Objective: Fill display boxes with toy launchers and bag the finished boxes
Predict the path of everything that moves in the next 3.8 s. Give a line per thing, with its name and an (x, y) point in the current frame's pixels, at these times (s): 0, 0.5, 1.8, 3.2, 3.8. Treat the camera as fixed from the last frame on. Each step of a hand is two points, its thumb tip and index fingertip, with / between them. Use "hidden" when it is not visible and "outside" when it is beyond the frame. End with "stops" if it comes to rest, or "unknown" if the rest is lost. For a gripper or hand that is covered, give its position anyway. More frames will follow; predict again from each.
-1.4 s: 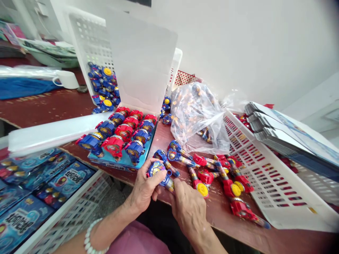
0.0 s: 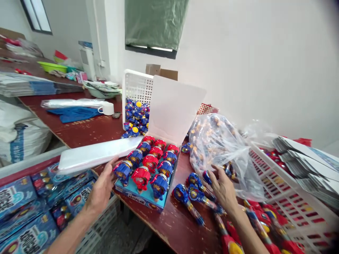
blue toy launcher: (210, 179) (215, 186) stops
blue display box of toy launchers: (149, 168) (160, 168) (163, 172) (161, 167) (159, 164)
left hand: (112, 161)/(120, 155) (126, 174)/(133, 167) (156, 148)/(156, 135) (144, 145)/(149, 146) (165, 145)/(164, 139)

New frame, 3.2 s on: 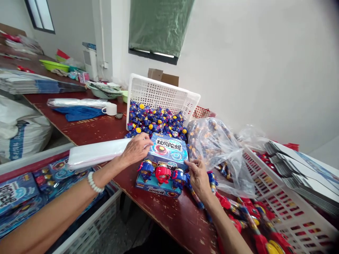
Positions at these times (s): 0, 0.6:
left hand: (150, 144)/(154, 145) (167, 145)/(166, 139)
right hand: (190, 166)/(183, 161) (192, 193)/(195, 181)

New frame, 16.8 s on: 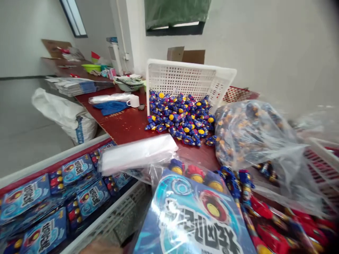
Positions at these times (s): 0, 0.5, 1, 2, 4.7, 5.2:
blue display box of toy launchers: hidden (201, 190) (208, 184) (209, 177) (216, 196) (216, 196)
clear plastic packaging bag: hidden (219, 158) (213, 146) (207, 146) (197, 163) (191, 153)

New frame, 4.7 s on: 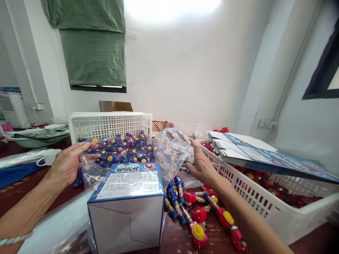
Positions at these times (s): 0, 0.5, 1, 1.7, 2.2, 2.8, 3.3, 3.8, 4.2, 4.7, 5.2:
clear plastic packaging bag: (124, 187) (121, 182) (126, 178) (141, 183) (156, 188) (156, 188) (156, 188) (156, 188) (156, 188) (156, 188) hidden
thin adhesive backing strip: hidden outside (254, 87) (310, 98) outside outside outside outside outside outside outside
left hand: (95, 144)/(95, 145) (99, 145)/(100, 149) (111, 144)/(110, 146) unknown
right hand: (188, 165)/(189, 145) (261, 144)/(253, 144) (233, 109)/(224, 102) (305, 102)/(301, 95) outside unknown

